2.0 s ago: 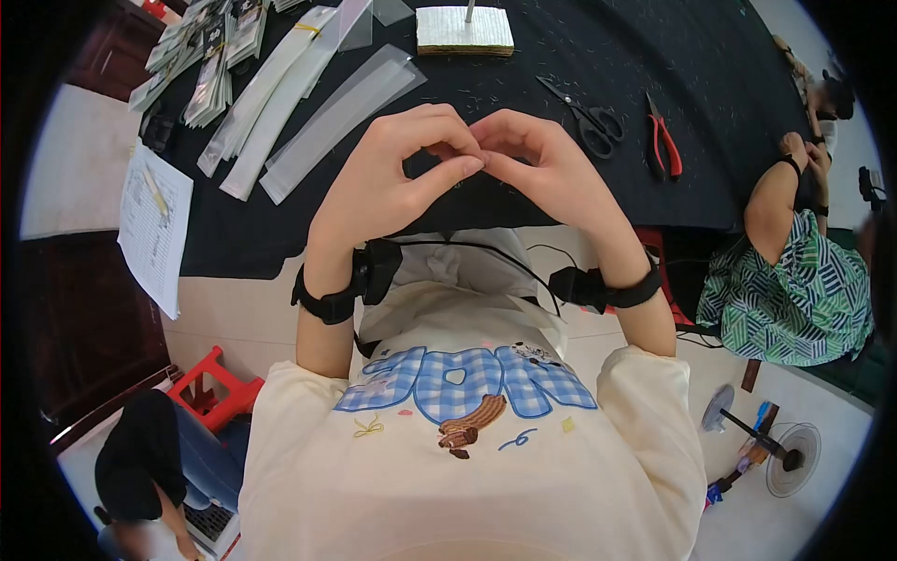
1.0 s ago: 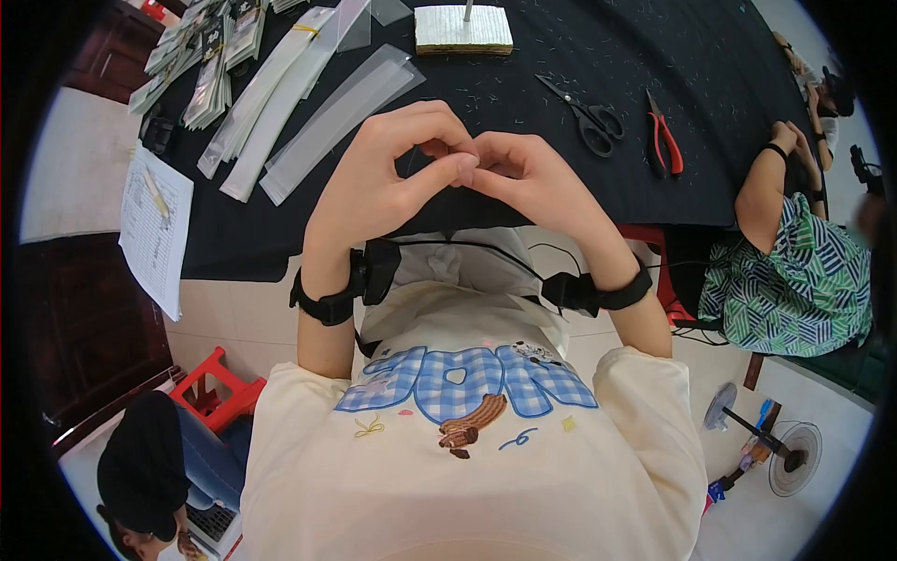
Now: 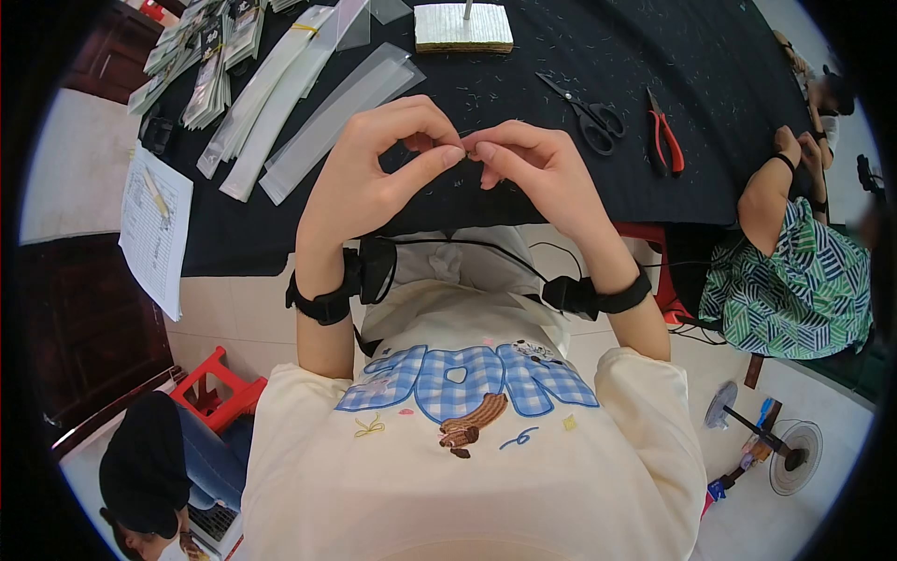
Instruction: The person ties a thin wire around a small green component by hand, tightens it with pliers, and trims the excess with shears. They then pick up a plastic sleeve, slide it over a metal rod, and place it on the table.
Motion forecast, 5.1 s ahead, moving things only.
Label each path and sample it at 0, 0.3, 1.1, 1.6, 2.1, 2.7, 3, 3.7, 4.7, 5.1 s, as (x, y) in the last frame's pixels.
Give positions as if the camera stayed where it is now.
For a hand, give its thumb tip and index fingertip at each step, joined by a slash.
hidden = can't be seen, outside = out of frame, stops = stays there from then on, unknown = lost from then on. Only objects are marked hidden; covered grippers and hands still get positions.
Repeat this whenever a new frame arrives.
right hand: (481, 153)/(464, 148) (488, 143)/(469, 131) (479, 153)/(476, 135) (473, 158)/(482, 142) (472, 157)/(476, 141) (470, 155)/(468, 140) stops

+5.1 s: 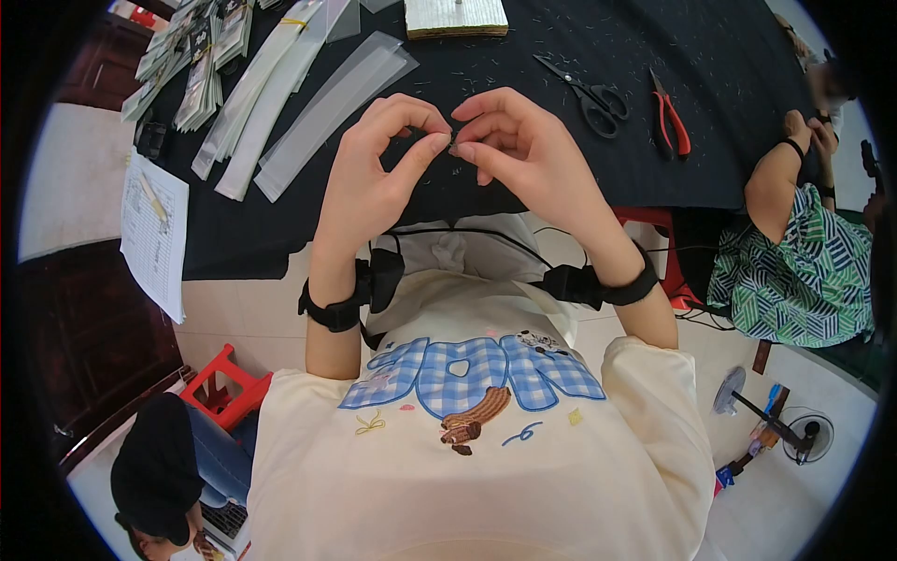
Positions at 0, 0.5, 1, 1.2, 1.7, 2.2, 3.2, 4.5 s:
small green component: (453, 149) (455, 144) (456, 143) (457, 143) (495, 130) (520, 99) (598, 66) (530, 104)
thin wire: hidden hidden hidden hidden hidden (498, 96) (519, 109) (491, 161)
left hand: (441, 142)/(438, 133) (447, 142)/(442, 137) (447, 142)/(443, 137) (449, 141)/(441, 135) (411, 128)/(421, 102) (468, 134)/(466, 95) (444, 167)/(430, 199) (368, 202)/(383, 283)
right hand: (467, 148)/(463, 120) (468, 143)/(465, 120) (468, 144)/(463, 123) (466, 144)/(464, 123) (507, 131)/(499, 103) (538, 95)/(524, 61) (614, 63)/(608, 41) (539, 98)/(536, 85)

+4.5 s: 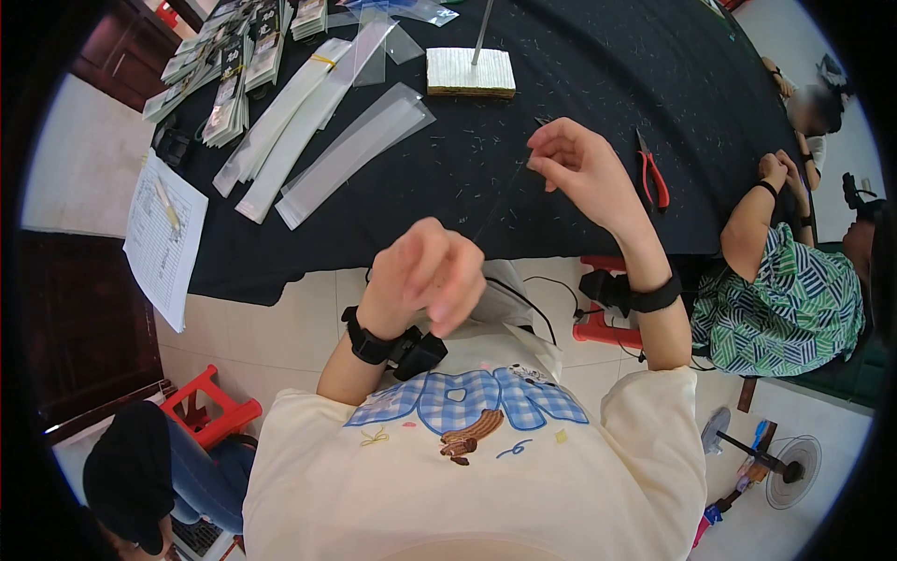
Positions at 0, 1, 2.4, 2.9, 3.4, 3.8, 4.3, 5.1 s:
small green component: (530, 164) (555, 195) (532, 233) (524, 238) (521, 249) (519, 248) stops
thin wire: (498, 213) (497, 180) (490, 230) (458, 218) (461, 218) (467, 218) (459, 216) (446, 221)
left hand: (406, 238)/(408, 306) (395, 160)/(416, 126) (433, 172)/(452, 118) (501, 246)/(509, 230) (504, 254)/(504, 247) (509, 253)/(510, 248) (505, 250)/(509, 250) (500, 249)/(498, 250)
right hand: (538, 160)/(535, 148) (567, 192)/(561, 173) (543, 233)/(542, 215) (544, 241)/(546, 224) (543, 251)/(537, 242) (541, 254)/(534, 243) (535, 254)/(530, 237) (527, 253)/(536, 228)

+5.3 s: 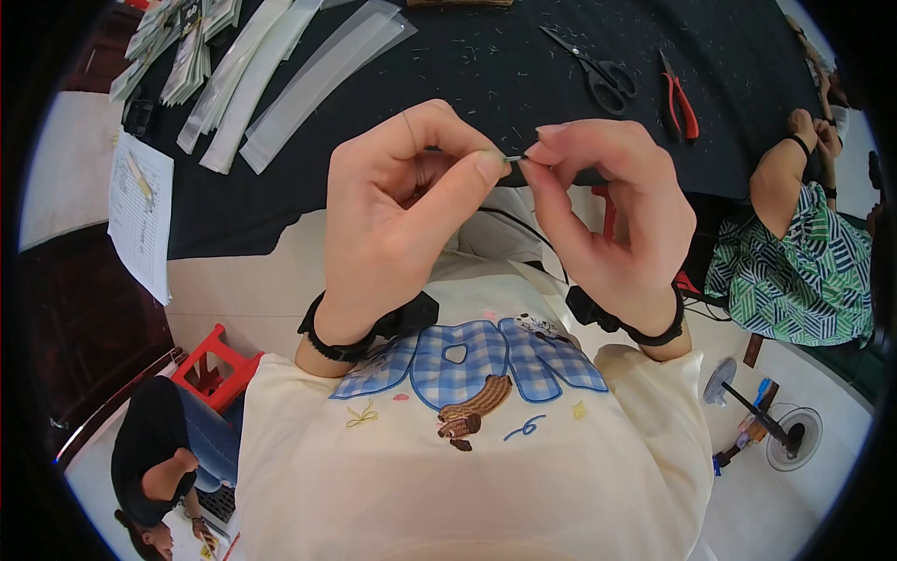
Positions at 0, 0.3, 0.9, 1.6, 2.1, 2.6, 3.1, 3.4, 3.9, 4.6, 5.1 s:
small green component: (512, 160) (509, 156) (507, 151) (503, 146) (503, 140) (519, 149) (527, 160) (502, 156) (506, 166) (534, 172) (532, 183)
thin wire: (411, 132) (409, 132) (406, 131) (401, 129) (400, 131) (405, 180) (400, 197) (408, 137) (420, 138) (430, 173) (441, 186)
left hand: (493, 165)/(491, 167) (490, 162)/(491, 162) (486, 158)/(489, 157) (482, 152)/(482, 153) (478, 154)/(479, 153) (478, 162)/(493, 149) (485, 170)/(496, 155) (478, 165)/(488, 162) (485, 168)/(496, 168) (484, 173)/(511, 150) (489, 178)/(511, 170)
right hand: (537, 170)/(545, 139) (534, 166)/(544, 134) (529, 162)/(539, 134) (526, 164)/(529, 103) (526, 148)/(530, 97) (543, 149)/(524, 115) (549, 161)/(537, 114) (541, 173)/(544, 132) (536, 176)/(529, 157) (547, 173)/(533, 172) (548, 173)/(526, 190)

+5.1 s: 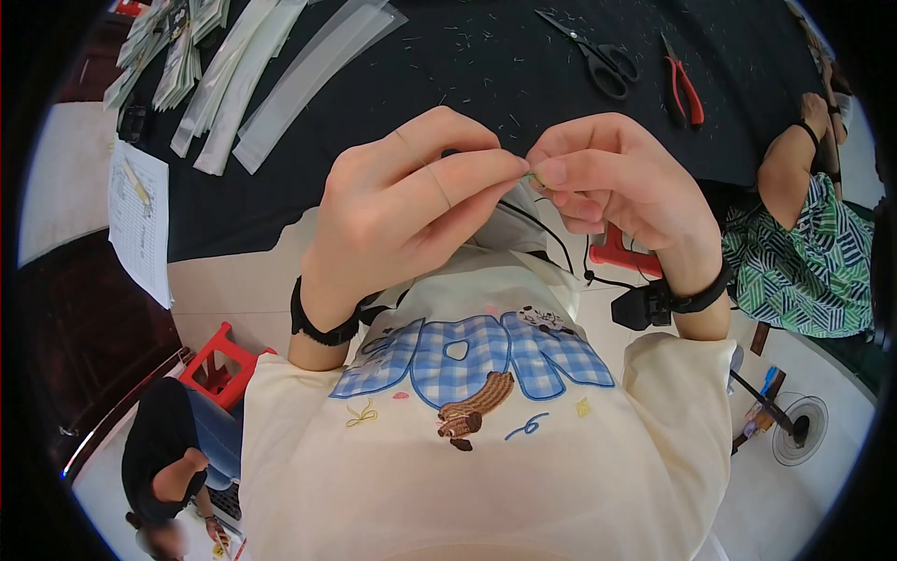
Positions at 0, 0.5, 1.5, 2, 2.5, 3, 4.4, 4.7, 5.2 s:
small green component: (534, 177) (523, 180) (526, 161) (513, 170) (510, 173) (507, 181) (514, 178) (510, 179) (505, 181)
thin wire: (436, 182) (414, 171) (400, 142) (440, 156) (401, 145) (437, 150) (390, 141) (412, 155) (410, 152)
left hand: (488, 171)/(511, 163) (481, 179)/(499, 170) (482, 170)/(494, 143) (480, 172)/(495, 163) (474, 167)/(484, 156) (470, 189)/(483, 177) (476, 172)/(473, 155) (477, 197)/(488, 173) (476, 196)/(482, 179)
right hand: (552, 166)/(528, 184) (543, 167)/(519, 190) (546, 173)/(550, 154) (530, 180)/(535, 161) (529, 179)/(535, 164) (536, 209)/(535, 175) (532, 191)/(542, 169) (529, 194)/(539, 173) (525, 189)/(526, 172)

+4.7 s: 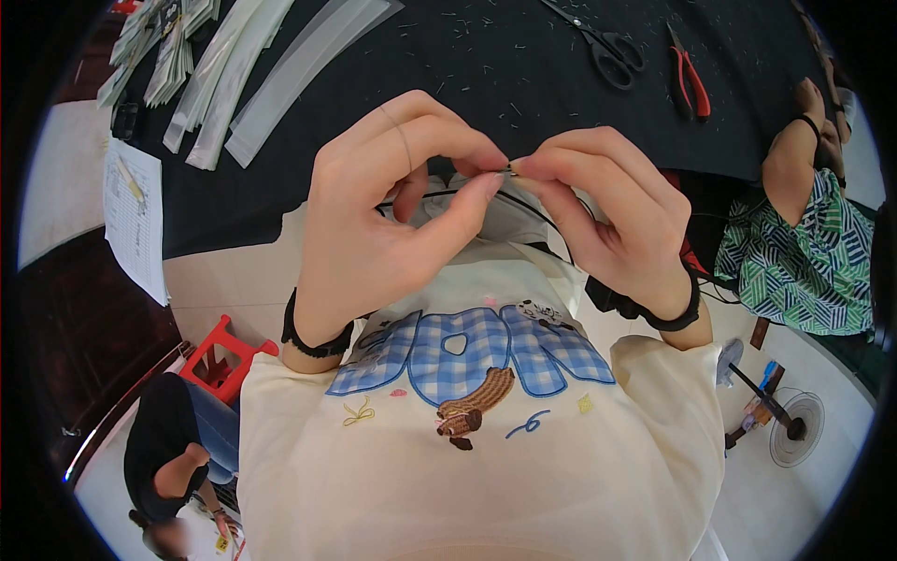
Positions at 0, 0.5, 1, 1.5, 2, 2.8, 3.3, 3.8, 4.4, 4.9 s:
small green component: (509, 170) (504, 172) (501, 170) (509, 165) (505, 165) (504, 171) (496, 172) (499, 167) (489, 116) (502, 68)
thin wire: (404, 144) (402, 142) (389, 134) (379, 151) (396, 140) (419, 147) (410, 141) (398, 133) (400, 107) hidden
left hand: (474, 189)/(485, 163) (473, 188)/(479, 170) (475, 179)/(473, 166) (461, 173)/(470, 151) (471, 177)/(475, 169) (487, 177)/(480, 185) (480, 179)/(481, 182) (475, 176)/(471, 178) (468, 128)/(466, 136) (482, 78)/(493, 87)
right hand: (530, 185)/(540, 164) (526, 180)/(527, 163) (525, 180)/(526, 163) (527, 176)/(533, 161) (530, 173)/(534, 159) (529, 175)/(530, 162) (522, 178)/(520, 162) (525, 176)/(522, 156) (627, 71)/(630, 51) (676, 74)/(690, 73)

